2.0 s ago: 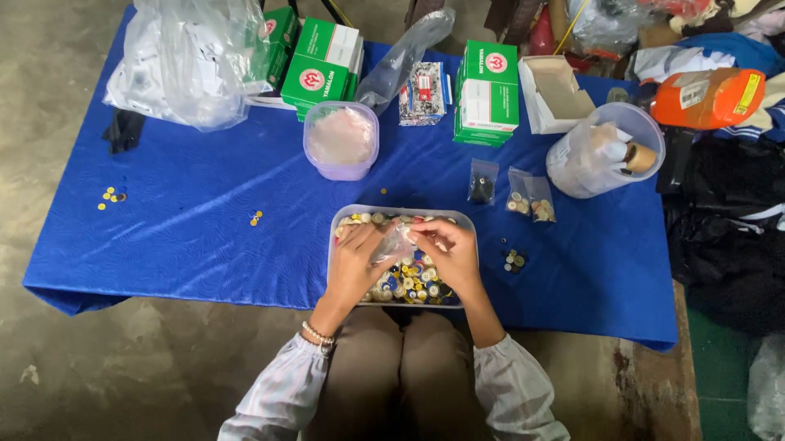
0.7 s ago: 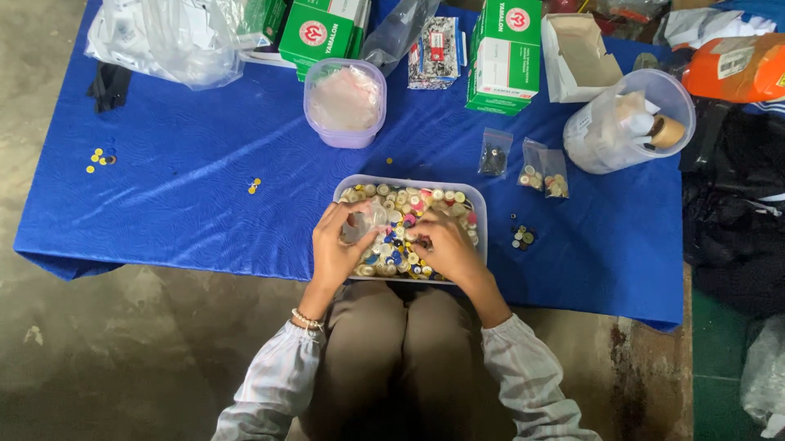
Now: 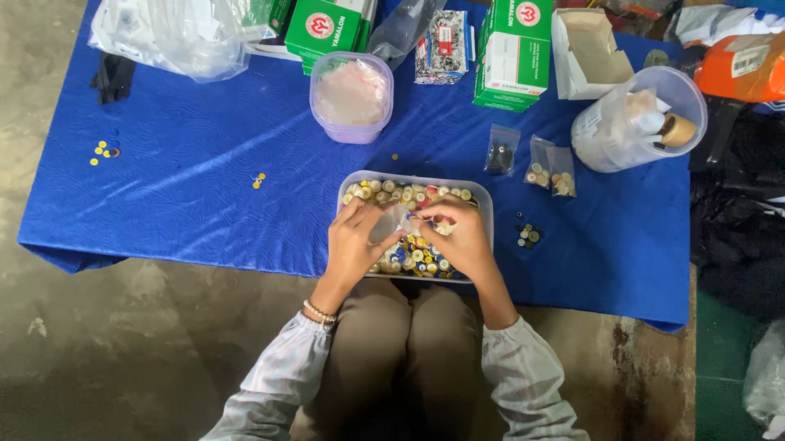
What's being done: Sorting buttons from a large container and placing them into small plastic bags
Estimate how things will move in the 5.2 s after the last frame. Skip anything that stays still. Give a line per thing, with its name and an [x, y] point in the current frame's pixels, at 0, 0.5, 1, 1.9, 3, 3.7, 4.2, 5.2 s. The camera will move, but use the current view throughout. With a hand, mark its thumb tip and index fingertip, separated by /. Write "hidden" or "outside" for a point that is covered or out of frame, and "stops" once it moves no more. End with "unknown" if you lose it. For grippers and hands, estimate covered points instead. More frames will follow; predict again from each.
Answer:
small clear zip bag: [386, 224] [389, 222] [373, 215] [382, 212] [396, 216] [393, 204] [384, 188] [387, 202]
left hand: [400, 231]/[394, 206] [399, 228]/[394, 207] [388, 227]/[379, 195] [398, 221]/[388, 196] [413, 222]/[404, 201] [400, 212]/[393, 201] [395, 197]/[389, 171] [398, 215]/[392, 198]
right hand: [413, 222]/[415, 215] [414, 219]/[406, 210] [417, 220]/[416, 216] [419, 211]/[417, 206] [413, 206]/[409, 205] [432, 198]/[428, 187] [436, 214]/[439, 210] [425, 205]/[424, 200]

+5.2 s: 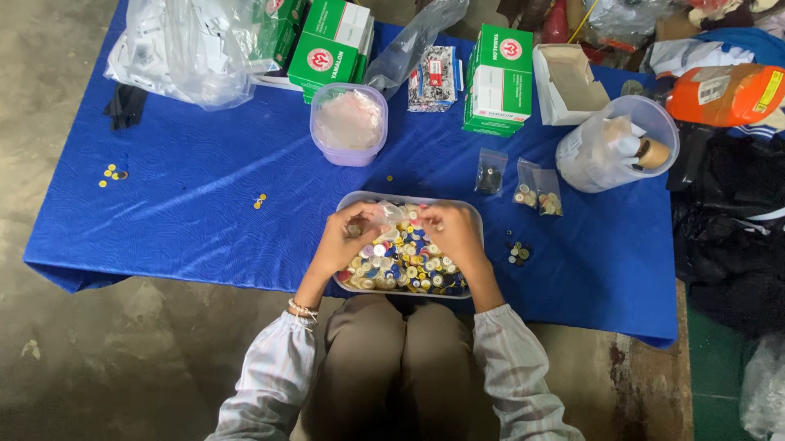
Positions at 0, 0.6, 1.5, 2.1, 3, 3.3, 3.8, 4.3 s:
small clear zip bag: [381, 219] [382, 221] [384, 230] [389, 223] [399, 217] [404, 213] [399, 220] [405, 232]
pink button: hidden [415, 221] [392, 220] [391, 225] [390, 231] [393, 228] [389, 234] [453, 233]
left hand: [392, 231]/[386, 216] [388, 232]/[383, 216] [390, 235]/[394, 214] [388, 235]/[389, 215] [388, 228]/[389, 208] [397, 236]/[397, 207] [387, 209]/[393, 207] [398, 225]/[405, 217]
right hand: [418, 222]/[417, 218] [417, 224]/[419, 221] [401, 226]/[396, 221] [402, 224]/[397, 220] [417, 208]/[412, 203] [422, 201]/[415, 198] [413, 211]/[411, 203] [406, 224]/[404, 220]

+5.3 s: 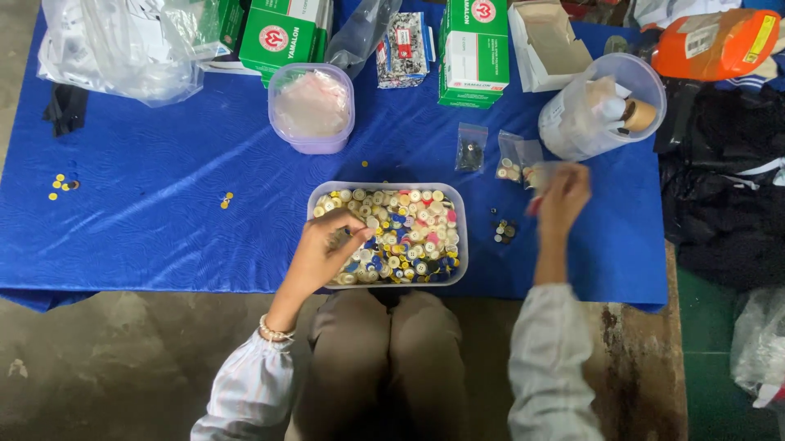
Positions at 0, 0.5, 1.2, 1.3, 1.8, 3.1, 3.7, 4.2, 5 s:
small clear zip bag: hidden hidden [331, 92] [358, 133] [380, 231] [379, 234] [366, 225] [319, 233] [354, 231]
pink button: [532, 207] [538, 202] [546, 195] stops
left hand: [371, 230]/[369, 236] [298, 169]/[300, 171] [321, 112]/[316, 118] [340, 136]/[338, 142] [379, 229]/[380, 202] [389, 238]/[377, 210] [382, 242]/[366, 203] [333, 244]/[309, 217] [372, 237]/[358, 214]
right hand: [570, 164]/[559, 170] [551, 166]/[570, 164] [527, 182]/[519, 182] [501, 181]/[494, 178] [408, 222]/[405, 215] [401, 236]/[380, 238] [371, 227]/[363, 223] [358, 234]/[364, 233] [366, 221]/[362, 217]

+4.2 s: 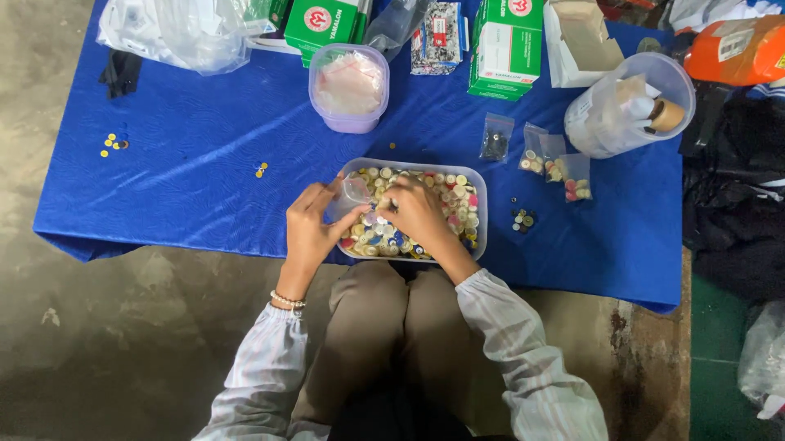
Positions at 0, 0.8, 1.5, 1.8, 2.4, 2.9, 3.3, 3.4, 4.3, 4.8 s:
small clear zip bag: [351, 198] [383, 200] [355, 194] [363, 195] [375, 200] [352, 184] [356, 183] [358, 184] [385, 192] [342, 164]
left hand: [363, 211]/[343, 182] [399, 207]/[388, 184] [372, 203]/[355, 173] [379, 206]/[361, 179] [392, 209]/[379, 181] [370, 196]/[347, 165] [375, 195]/[353, 164] [377, 196]/[356, 166] [401, 199]/[386, 174] [343, 165]/[335, 150]
right hand: [384, 207]/[389, 206] [396, 191]/[393, 186] [401, 203]/[395, 192] [403, 199]/[405, 192] [391, 197]/[385, 187] [400, 213]/[384, 206] [398, 210]/[393, 206] [401, 207]/[397, 200] [407, 185]/[398, 181] [403, 204]/[407, 194]

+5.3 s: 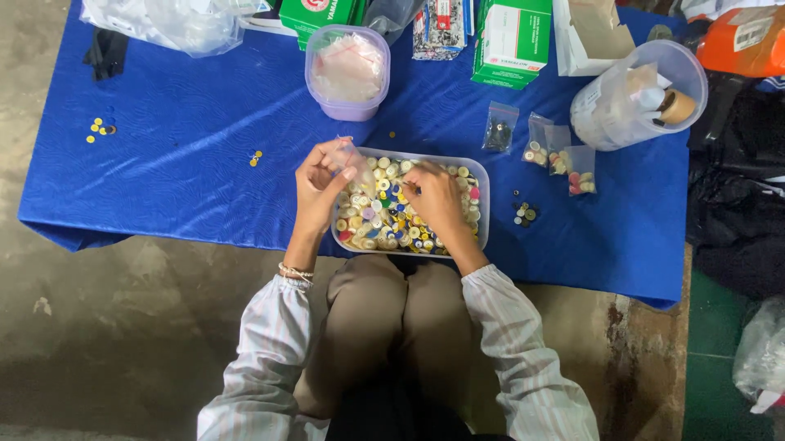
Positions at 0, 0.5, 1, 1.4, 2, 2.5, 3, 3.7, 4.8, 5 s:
small clear zip bag: [347, 163] [383, 182] [380, 178] [376, 177] [378, 180] [386, 182] [389, 181] [400, 178] [406, 180] [408, 187]
left hand: [354, 167]/[343, 136] [402, 194]/[386, 163] [400, 187]/[383, 159] [395, 187]/[377, 161] [397, 188]/[378, 161] [403, 191]/[385, 163] [395, 188]/[389, 169] [384, 171]/[392, 171] [393, 185]/[397, 194] [394, 188]/[396, 173]
right hand: [403, 186]/[406, 182] [416, 175]/[419, 164] [418, 170]/[413, 161] [419, 189]/[423, 188] [413, 181]/[423, 174] [406, 174]/[410, 165] [405, 171]/[398, 167] [419, 173]/[418, 169] [420, 168]/[417, 165] [420, 167]/[418, 162]

